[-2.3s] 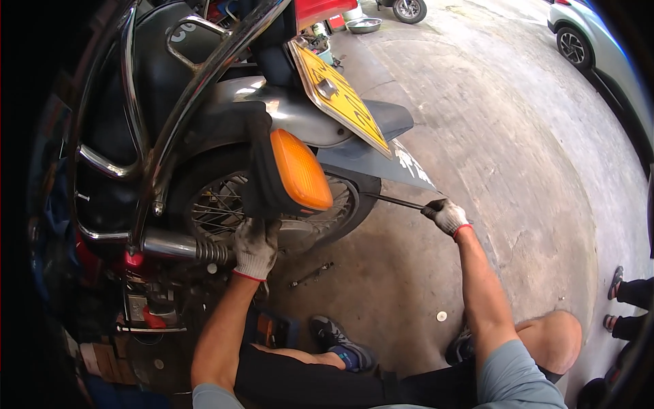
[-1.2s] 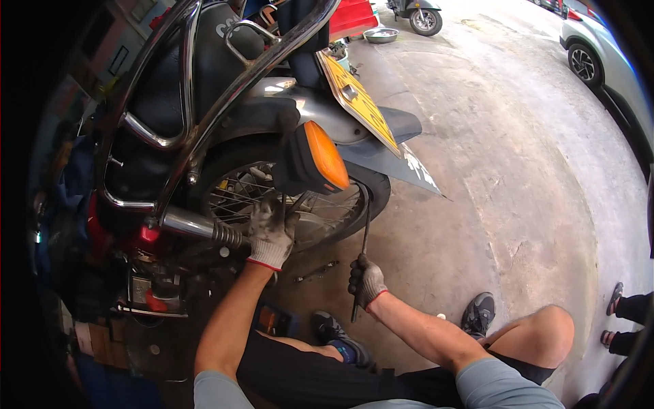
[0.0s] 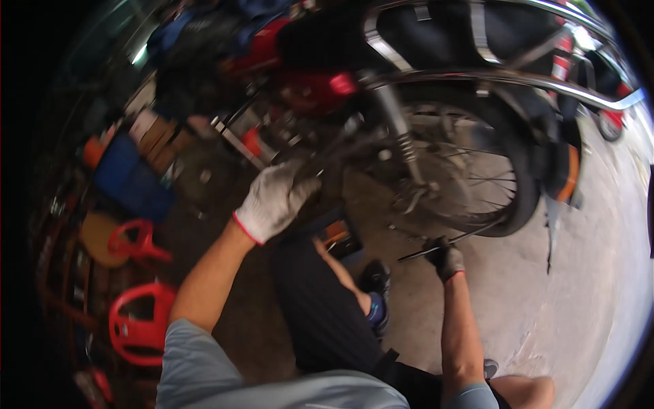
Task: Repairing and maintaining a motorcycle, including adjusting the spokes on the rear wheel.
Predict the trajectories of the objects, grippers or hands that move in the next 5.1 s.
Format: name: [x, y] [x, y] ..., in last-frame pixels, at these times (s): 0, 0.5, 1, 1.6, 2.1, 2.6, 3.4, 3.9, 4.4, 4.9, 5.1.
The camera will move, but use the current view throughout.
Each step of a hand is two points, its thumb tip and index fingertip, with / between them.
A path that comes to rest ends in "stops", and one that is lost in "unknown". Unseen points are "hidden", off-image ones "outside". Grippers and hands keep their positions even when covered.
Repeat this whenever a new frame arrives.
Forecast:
long steel tire lever: [450, 241] [464, 262] [474, 277] [471, 255] [475, 279] [499, 275] [504, 270] [513, 263] [453, 242] [463, 213] [479, 229]
pair of dark tire levers: [312, 170] [288, 323] hidden hidden hidden hidden hidden hidden hidden hidden hidden
spoked motorcycle rear wheel: [455, 164] [455, 164] [455, 164] [451, 165] [439, 165] [438, 167] [434, 165] [433, 163] [434, 167] [439, 167] [440, 167]
left hand: [316, 186]/[311, 170] [289, 320]/[283, 317] [300, 302]/[299, 299] [466, 165]/[460, 153] [486, 151]/[487, 150] [463, 132]/[467, 123] [472, 168]/[467, 158] [487, 152]/[485, 147] [445, 110]/[462, 115] [437, 106]/[457, 112] [437, 106]/[453, 113]
right hand: [444, 236]/[440, 239] [455, 257]/[451, 260] [464, 273]/[462, 275] [463, 265]/[464, 266] [475, 282]/[475, 284] [501, 279]/[495, 280] [506, 275]/[502, 275] [515, 267]/[511, 269] [455, 241]/[444, 237] [458, 211]/[457, 214] [474, 231]/[476, 230]

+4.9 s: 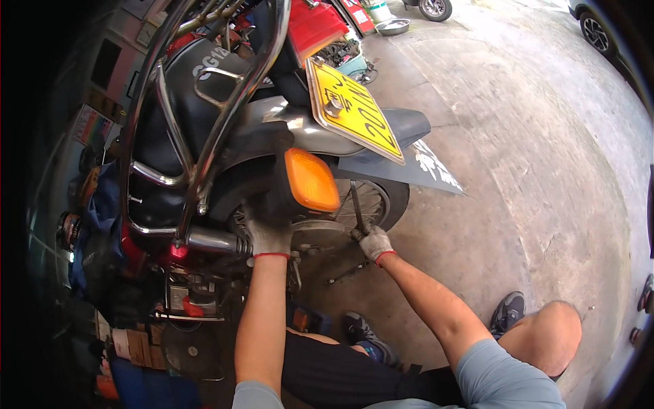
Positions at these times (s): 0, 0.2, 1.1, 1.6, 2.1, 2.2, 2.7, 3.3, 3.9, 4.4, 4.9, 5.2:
long steel tire lever: [361, 225] [384, 223] [435, 206] [379, 247] [360, 234] [370, 235] [425, 229] [411, 226] [376, 225] [425, 233] [437, 216] [384, 244]
left hand: [241, 195]/[262, 176] [244, 192]/[263, 178] [237, 193]/[263, 172] [235, 199]/[247, 182] [289, 185]/[294, 173] [281, 185]/[285, 174] [235, 195]/[250, 178] [233, 199]/[245, 182] [230, 204]/[241, 187] [263, 182]/[285, 166] [272, 181]/[287, 165] [256, 187]/[276, 168]
right hand: [354, 230]/[359, 229] [380, 230]/[385, 226] [439, 208]/[438, 209] [382, 241]/[375, 244] [357, 237]/[358, 236] [368, 236]/[371, 234] [427, 230]/[428, 233] [411, 223]/[410, 229] [369, 230]/[373, 227] [425, 236]/[429, 231] [435, 216]/[435, 215] [385, 243]/[378, 243]

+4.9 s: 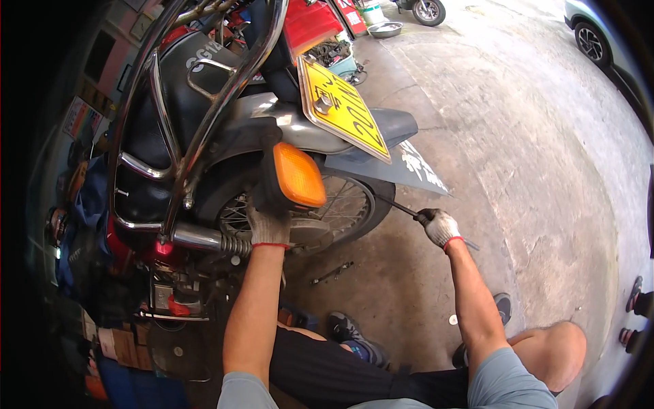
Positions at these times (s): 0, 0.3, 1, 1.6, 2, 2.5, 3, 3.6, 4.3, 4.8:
long steel tire lever: [421, 217] [368, 244] [361, 218] [417, 222] [425, 209] [365, 249] [355, 234] [379, 226] [422, 227] [408, 228]
left hand: [257, 179]/[273, 163] [241, 185]/[261, 166] [231, 185]/[256, 167] [220, 189]/[241, 173] [218, 191]/[245, 171] [225, 192]/[245, 173] [282, 186]/[287, 171] [243, 200]/[237, 189] [214, 194]/[229, 175] [224, 194]/[233, 176]
right hand: [419, 217]/[419, 216] [369, 243]/[362, 243] [360, 226]/[364, 222] [420, 227]/[420, 220] [425, 213]/[425, 206] [355, 251]/[357, 249] [346, 246]/[356, 233] [379, 237]/[384, 227] [422, 229]/[425, 227] [407, 230]/[410, 231]

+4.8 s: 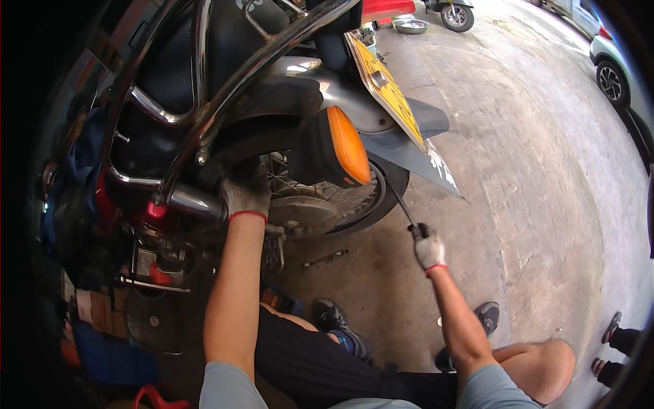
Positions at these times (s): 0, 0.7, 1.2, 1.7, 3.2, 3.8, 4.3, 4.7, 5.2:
long steel tire lever: [414, 224] [346, 238] [390, 260] [409, 243] [338, 242] [361, 252] [257, 272] [253, 370] hidden
left hand: [234, 158]/[246, 141] [289, 169]/[284, 149] [266, 153]/[276, 140] [252, 143]/[282, 128] [253, 150]/[274, 136] [329, 242]/[323, 229] [235, 280]/[233, 268] [257, 373]/[262, 373] [300, 366]/[300, 365]
right hand: [414, 226]/[415, 227] [341, 242]/[341, 240] [390, 258]/[393, 258] [410, 243]/[410, 245] [342, 232]/[334, 232] [369, 241]/[360, 241] [354, 262]/[346, 252] [380, 277]/[382, 279] [396, 275]/[395, 273]

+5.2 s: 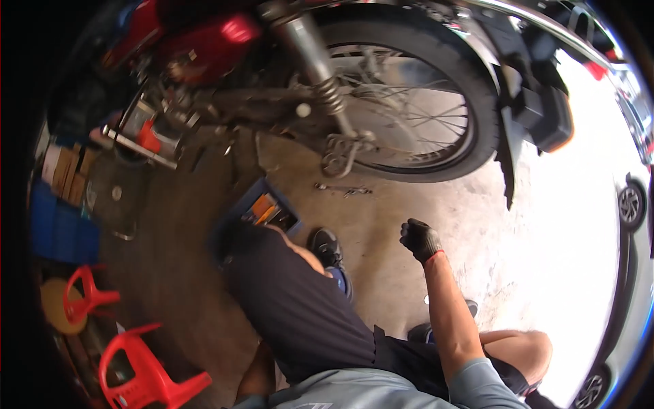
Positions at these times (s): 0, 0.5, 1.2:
left hand: [262, 293]/[261, 292] [189, 238]/[192, 235] [382, 176]/[378, 156]
right hand: [406, 237]/[406, 235] [479, 172]/[468, 166] [470, 160]/[460, 156]

